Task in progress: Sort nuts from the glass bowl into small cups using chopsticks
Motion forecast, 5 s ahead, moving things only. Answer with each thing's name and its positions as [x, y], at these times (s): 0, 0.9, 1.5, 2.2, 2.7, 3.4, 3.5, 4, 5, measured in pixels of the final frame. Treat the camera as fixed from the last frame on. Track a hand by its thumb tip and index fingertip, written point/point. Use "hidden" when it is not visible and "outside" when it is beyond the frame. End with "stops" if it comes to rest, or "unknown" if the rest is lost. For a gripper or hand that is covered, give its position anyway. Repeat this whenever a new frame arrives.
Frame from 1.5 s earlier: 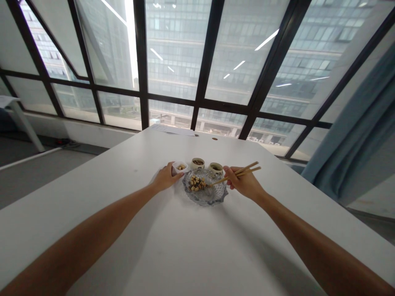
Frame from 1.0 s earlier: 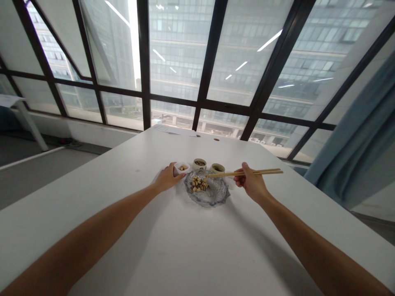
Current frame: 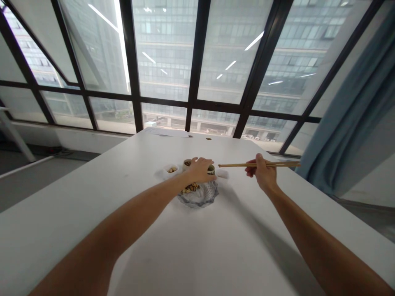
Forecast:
pair of wooden chopsticks: [258, 164] [261, 163] [226, 178] [224, 180] [224, 182] [227, 180] [227, 181] [228, 181] [231, 179]
left hand: [215, 177]/[214, 164] [213, 171]/[214, 160] [173, 170]/[165, 161] [175, 173]/[167, 165] stops
right hand: [258, 151]/[249, 164] [257, 150]/[248, 163] [219, 170]/[215, 180] [218, 172]/[216, 181] [216, 174]/[217, 186] [221, 172]/[219, 183] [220, 173]/[219, 183] [220, 173]/[219, 183] [223, 172]/[223, 183]

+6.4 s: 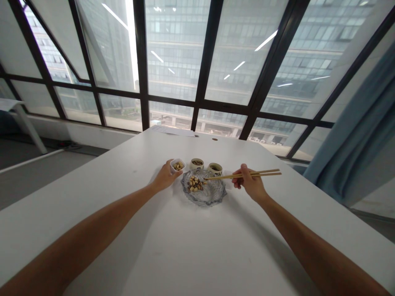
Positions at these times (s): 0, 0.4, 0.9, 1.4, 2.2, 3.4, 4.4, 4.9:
pair of wooden chopsticks: [242, 175] [243, 173] [245, 170] [243, 171] [240, 168] [226, 178] [225, 169] [225, 175]
left hand: [181, 171]/[175, 161] [180, 169]/[173, 162] [194, 166]/[194, 153] [196, 169]/[202, 154] [197, 169]/[201, 154] [179, 169]/[174, 161] stops
right hand: [243, 164]/[235, 175] [249, 162]/[237, 173] [247, 159]/[236, 168] [239, 163]/[232, 168] [231, 156]/[223, 169] [215, 174]/[216, 183] [217, 164]/[215, 169] [214, 170]/[215, 180]

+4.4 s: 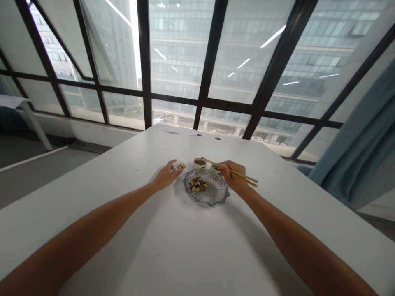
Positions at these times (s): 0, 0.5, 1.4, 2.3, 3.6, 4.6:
pair of wooden chopsticks: [228, 169] [229, 176] [233, 176] [255, 176] [254, 174] [237, 182]
left hand: [182, 169]/[177, 161] [182, 169]/[177, 161] [182, 169]/[177, 161] [191, 164]/[186, 152] [222, 173]/[219, 158] [179, 166]/[174, 160]
right hand: [220, 164]/[218, 170] [217, 170]/[218, 181] [227, 166]/[222, 176] [252, 166]/[242, 173] [247, 166]/[244, 176] [230, 174]/[228, 183]

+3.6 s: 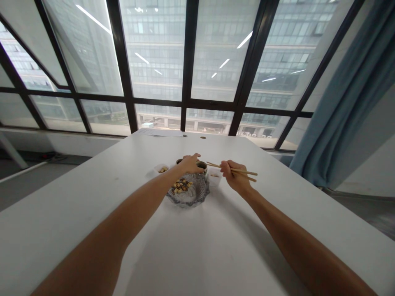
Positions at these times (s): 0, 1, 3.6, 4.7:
pair of wooden chopsticks: [230, 169] [214, 178] [210, 184] [220, 176]
left hand: [204, 171]/[201, 156] [160, 169]/[156, 163] unknown
right hand: [221, 161]/[222, 172] [206, 171]/[207, 180] [203, 176]/[202, 186] [219, 167]/[212, 175]

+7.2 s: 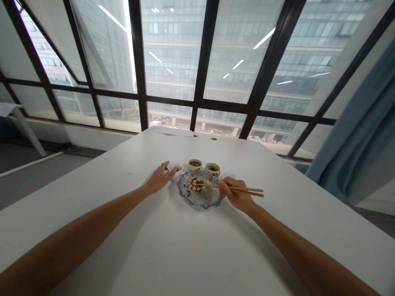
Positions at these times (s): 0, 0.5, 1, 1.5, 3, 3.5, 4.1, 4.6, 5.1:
pair of wooden chopsticks: [229, 188] [239, 187] [241, 182] [236, 187] [229, 192] [232, 186] [234, 184] [227, 203] [232, 199]
left hand: [174, 170]/[169, 163] [177, 177]/[172, 169] [178, 177]/[171, 171] [178, 177]/[172, 170] [178, 178]/[172, 171] [178, 178]/[171, 170] [177, 178]/[172, 171] [178, 178]/[172, 171] [176, 177]/[169, 165]
right hand: [218, 181]/[221, 193] [236, 176]/[229, 185] [236, 174]/[234, 181] [227, 177]/[226, 190] [217, 184]/[220, 195] [233, 175]/[227, 182] [240, 174]/[232, 182] [222, 201]/[217, 204] [225, 189]/[219, 195]

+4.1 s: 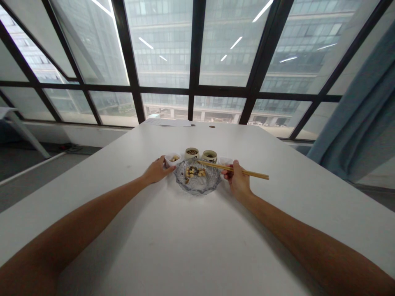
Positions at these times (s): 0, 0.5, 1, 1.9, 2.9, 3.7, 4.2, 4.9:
pair of wooden chopsticks: [231, 169] [222, 186] [228, 183] [236, 160] [225, 162] [233, 171] [232, 175] [232, 182]
left hand: [175, 167]/[169, 161] [176, 168]/[170, 161] [174, 167]/[167, 156] [189, 159]/[195, 149] [188, 159]/[192, 149] [174, 166]/[164, 152] [173, 167]/[169, 157] [172, 169]/[168, 155]
right hand: [235, 158]/[229, 166] [217, 184]/[213, 188] [220, 173]/[215, 180] [238, 150]/[228, 158] [215, 154]/[215, 166] [232, 160]/[225, 169] [229, 165]/[222, 173] [223, 171]/[217, 179]

